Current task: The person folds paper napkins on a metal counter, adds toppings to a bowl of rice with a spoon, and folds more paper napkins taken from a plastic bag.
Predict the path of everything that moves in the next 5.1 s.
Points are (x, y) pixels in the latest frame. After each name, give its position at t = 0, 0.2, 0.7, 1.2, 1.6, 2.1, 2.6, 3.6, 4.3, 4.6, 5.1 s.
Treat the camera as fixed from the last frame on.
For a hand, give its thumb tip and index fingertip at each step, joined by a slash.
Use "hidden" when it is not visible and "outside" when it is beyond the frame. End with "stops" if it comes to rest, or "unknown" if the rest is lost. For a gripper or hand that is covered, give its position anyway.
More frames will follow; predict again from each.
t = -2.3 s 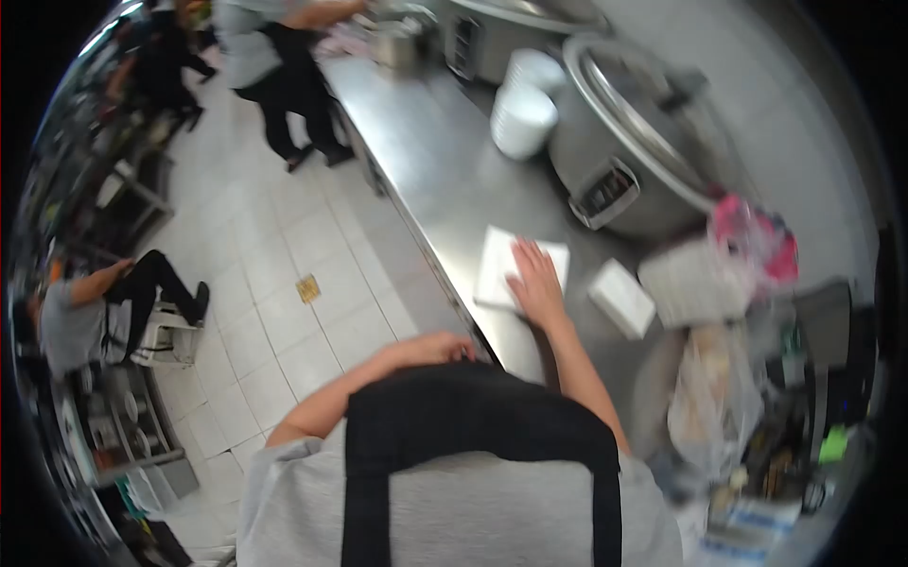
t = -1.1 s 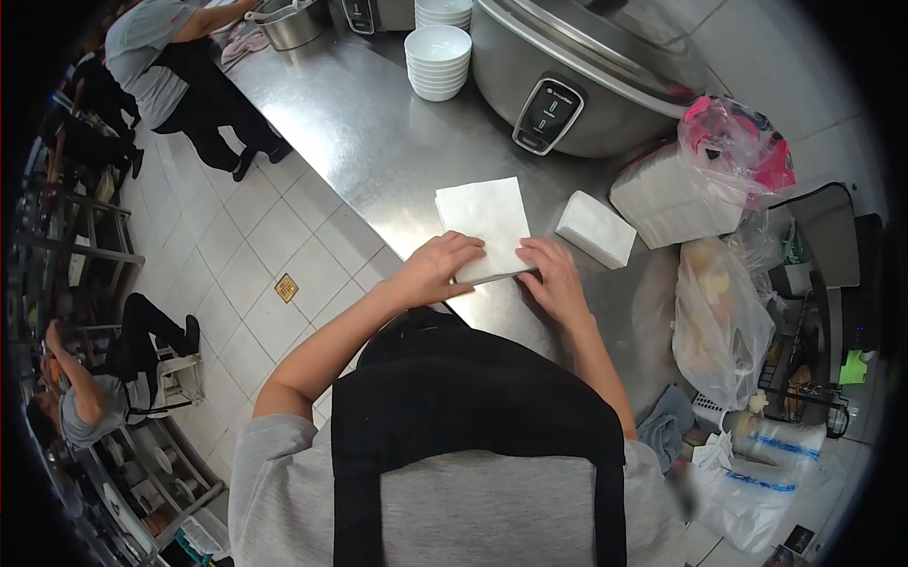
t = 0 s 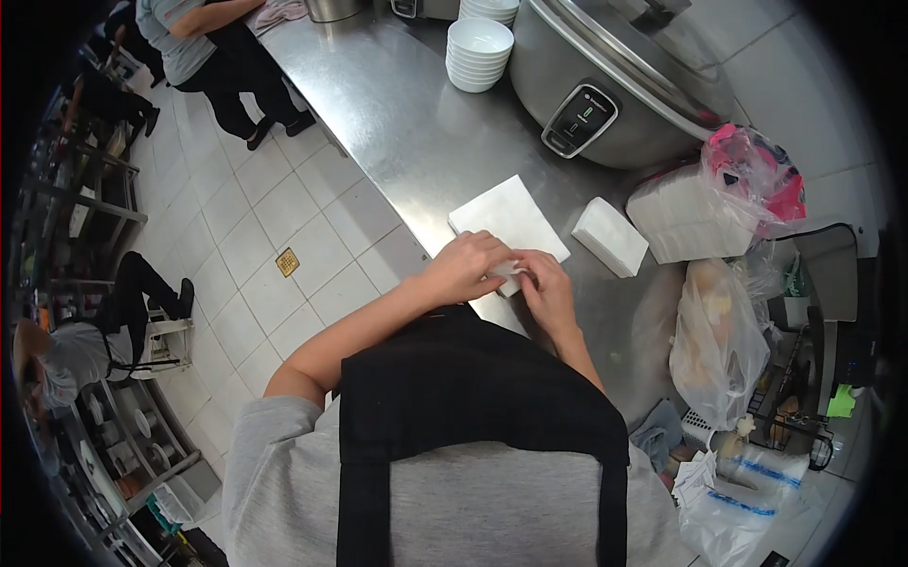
stack of unfolded white napkins: (508, 232) (506, 265) stops
single white paper napkin: (508, 227) (517, 229) (518, 234) (508, 242) (517, 251) (518, 255) (519, 247) (524, 248) (518, 242) (492, 256) (615, 224)
left hand: (501, 277)/(509, 256) (485, 269)/(501, 235) (474, 253)/(492, 210) (475, 306)/(488, 275) (473, 299)/(506, 249) (489, 252)/(488, 239) (497, 239)/(494, 209) (538, 266)/(539, 219) (473, 260)/(482, 227) (473, 224)/(465, 211) (604, 202)/(598, 162)
right hand: (521, 272)/(520, 261) (536, 274)/(532, 265) (543, 276)/(536, 268) (577, 267)/(558, 237) (547, 300)/(528, 272) (554, 258)/(546, 259) (545, 247)/(548, 256) (560, 258)/(564, 262) (537, 277)/(535, 249) (538, 278)/(525, 249) (641, 239)/(659, 225)

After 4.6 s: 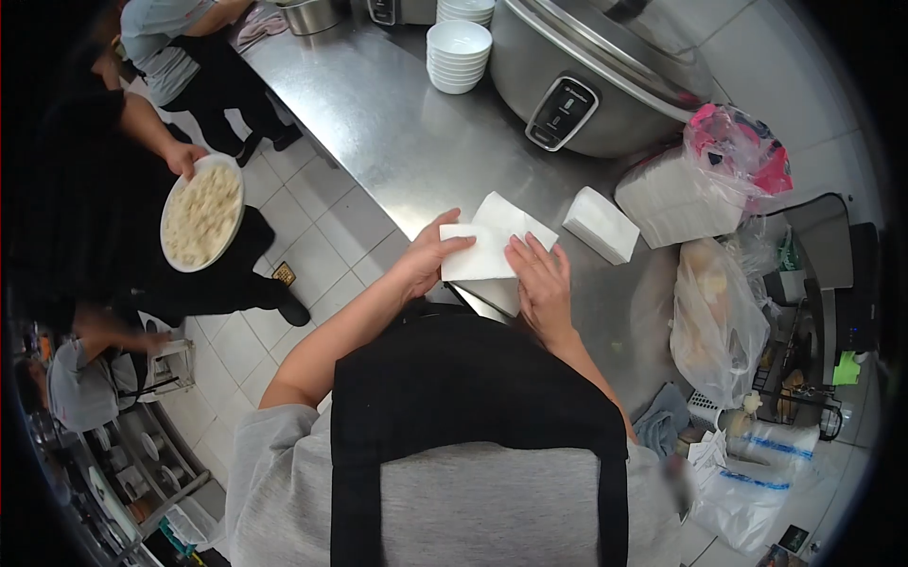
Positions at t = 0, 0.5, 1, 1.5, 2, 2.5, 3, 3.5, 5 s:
single white paper napkin: (485, 252) (605, 212) (601, 221) (601, 223) (601, 223) (601, 223) hidden hidden hidden
white bowl of rice: (201, 213) (201, 213) (201, 213) (201, 213) (201, 213) (201, 213) (201, 213) (428, 137) (330, 59)
left hand: (464, 222)/(456, 210) (592, 191)/(583, 153) (592, 201)/(585, 166) (585, 176)/(589, 157) (587, 229)/(596, 200) (369, 227)/(376, 213) (196, 231)/(200, 220) (241, 172)/(253, 165) (292, 48)/(290, 45)
right hand: (532, 269)/(517, 242) (631, 224)/(648, 210) (627, 236)/(644, 223) (652, 231)/(668, 220) (596, 219)/(607, 197) (561, 172)/(562, 152) (339, 15)/(345, 8) (474, 135)/(475, 140) (327, 64)/(353, 54)

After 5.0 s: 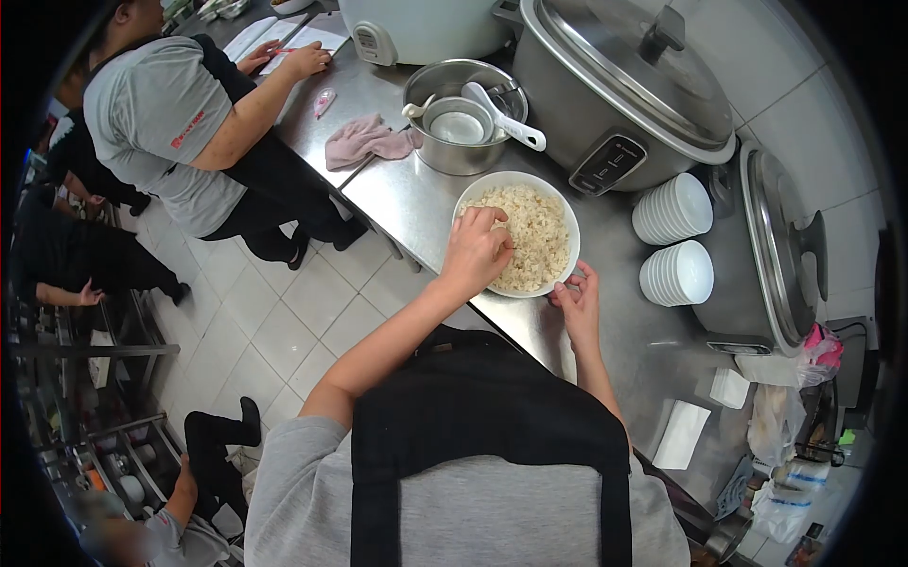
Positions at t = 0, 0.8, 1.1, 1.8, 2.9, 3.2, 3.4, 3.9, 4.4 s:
left hand: (506, 248)/(504, 244) (436, 274)/(427, 274) (334, 448)/(333, 454) outside outside outside outside (280, 556)/(284, 558) (343, 530)/(345, 531)
right hand: (557, 280)/(578, 259) (528, 257)/(533, 216) (392, 377)/(362, 357) outside unknown

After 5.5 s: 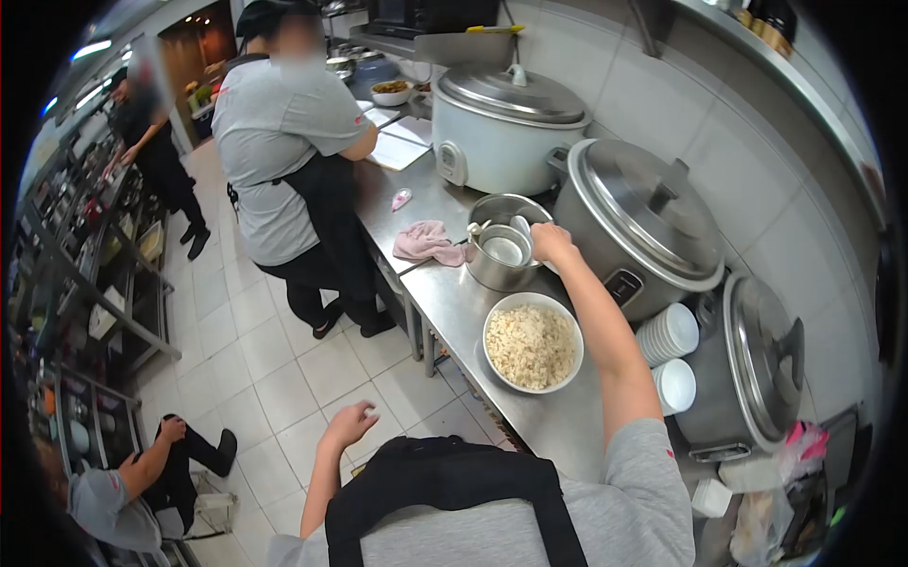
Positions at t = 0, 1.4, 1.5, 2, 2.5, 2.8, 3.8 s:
white plastic rice paddle: (526, 234) (577, 329) (562, 344) (541, 347) (559, 324) (566, 339) (591, 352)
left hand: (377, 414)/(371, 405) (496, 349)/(490, 316) (498, 350)/(495, 317) (496, 349)/(499, 313) (500, 347)/(504, 313) unknown
right hand: (536, 242)/(539, 236) (576, 396)/(595, 369) (559, 412)/(578, 386) (552, 421)/(565, 390) (594, 381)/(589, 348) (612, 394)/(603, 361) (600, 411)/(607, 383)

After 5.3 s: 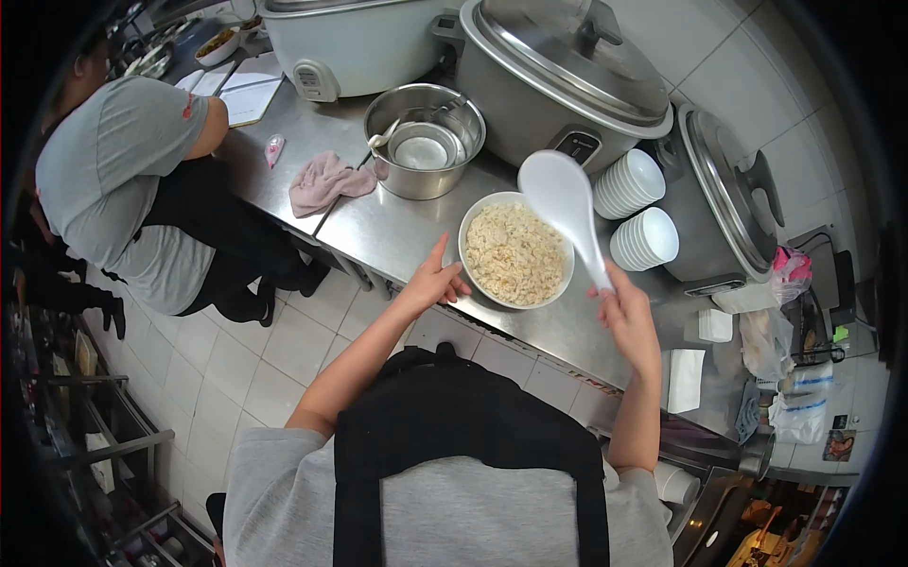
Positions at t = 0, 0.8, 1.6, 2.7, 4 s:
white bowl of rice: (516, 251) (520, 250) (597, 501) outside outside
white plastic rice paddle: (567, 210) (498, 138) hidden hidden hidden
left hand: (459, 263)/(441, 231) (475, 259)/(475, 249) (566, 514)/(578, 485) outside outside
right hand: (601, 297)/(595, 256) (645, 260)/(655, 225) outside outside outside

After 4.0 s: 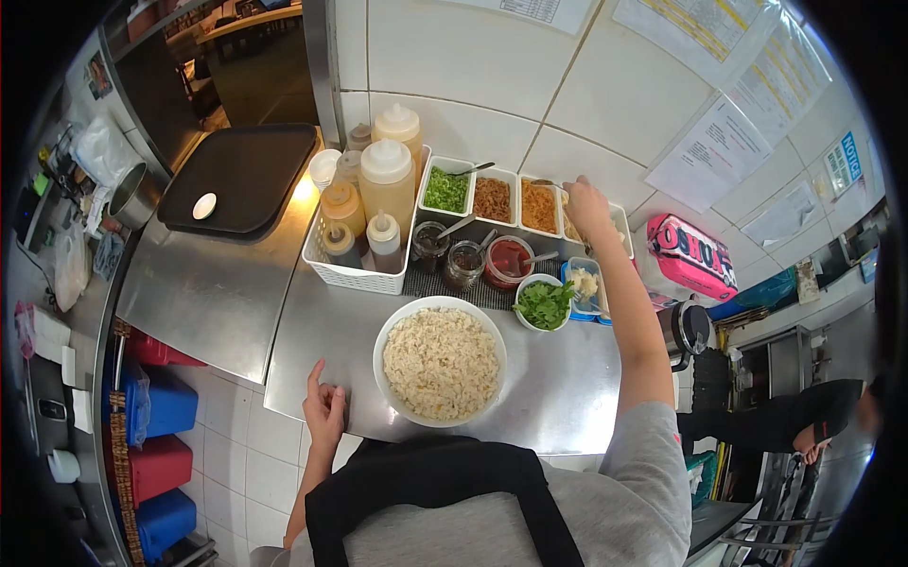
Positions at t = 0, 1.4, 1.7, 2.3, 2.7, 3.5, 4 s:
white bowl of rice: (440, 360) (440, 360) (440, 360) (440, 360) (440, 360) (434, 361) (366, 392)
small metal spoon: (555, 184) (557, 204) (529, 267) (453, 355) (439, 390) (554, 216) hidden
left hand: (339, 386)/(320, 357) (339, 387)/(325, 360) (342, 387)/(331, 359) (346, 395)/(339, 361) (349, 392)/(343, 359) (391, 397)/(384, 362) (313, 455)/(310, 417)
right hand: (575, 194)/(571, 190) (573, 202)/(571, 200) (559, 255)/(557, 251) (499, 352)/(495, 348) (492, 391)/(488, 385) (567, 215)/(568, 195) (421, 360)/(426, 374)

